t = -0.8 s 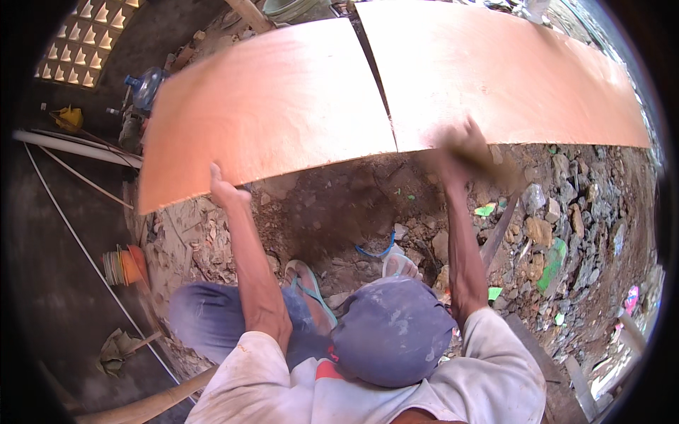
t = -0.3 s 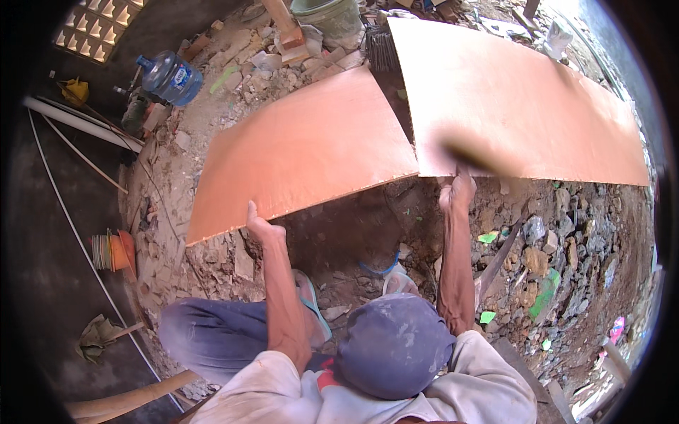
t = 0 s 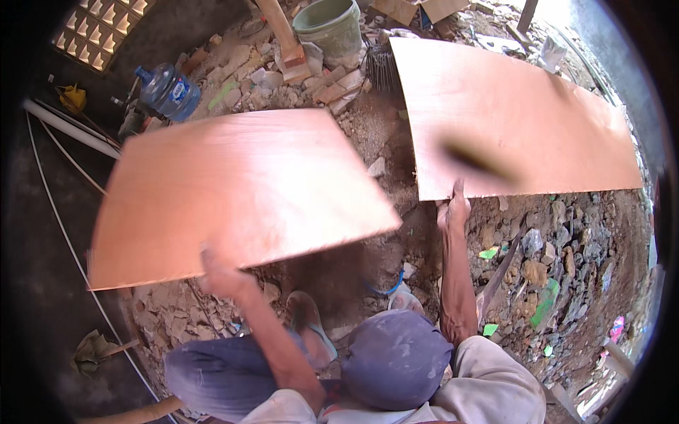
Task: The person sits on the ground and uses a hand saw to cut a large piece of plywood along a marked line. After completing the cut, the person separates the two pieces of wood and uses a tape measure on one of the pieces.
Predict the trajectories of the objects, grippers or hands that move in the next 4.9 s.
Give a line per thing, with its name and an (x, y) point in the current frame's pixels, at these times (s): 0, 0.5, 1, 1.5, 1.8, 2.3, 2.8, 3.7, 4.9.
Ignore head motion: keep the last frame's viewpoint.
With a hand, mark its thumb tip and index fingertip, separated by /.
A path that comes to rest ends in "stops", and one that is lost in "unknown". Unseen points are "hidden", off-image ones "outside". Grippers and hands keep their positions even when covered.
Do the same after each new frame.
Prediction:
shorter plywood piece: (239, 193) (163, 131) (294, 110) (311, 115) (356, 125) (404, 158) (404, 159) (385, 180) (385, 180)
longer plywood piece: (515, 122) (545, 141) stops
yellow tape measure: hidden (247, 329) (247, 329) (247, 329) (247, 329) (247, 329) (247, 329) (295, 250) (472, 260)
left hand: (204, 246)/(207, 243) (76, 178)/(74, 172) (167, 97)/(179, 92) (195, 80)/(208, 74) (233, 93)/(242, 98) (315, 165)/(301, 144) (249, 302)/(226, 293) (307, 264)/(313, 244) (301, 251)/(302, 246)
right hand: (461, 180)/(453, 180) (400, 213)/(395, 211) (401, 245)/(381, 250) (408, 227)/(407, 226) (478, 211)/(466, 209) (497, 216)/(506, 205) (495, 222)/(506, 212) (315, 283)/(320, 236) (483, 269)/(476, 249)

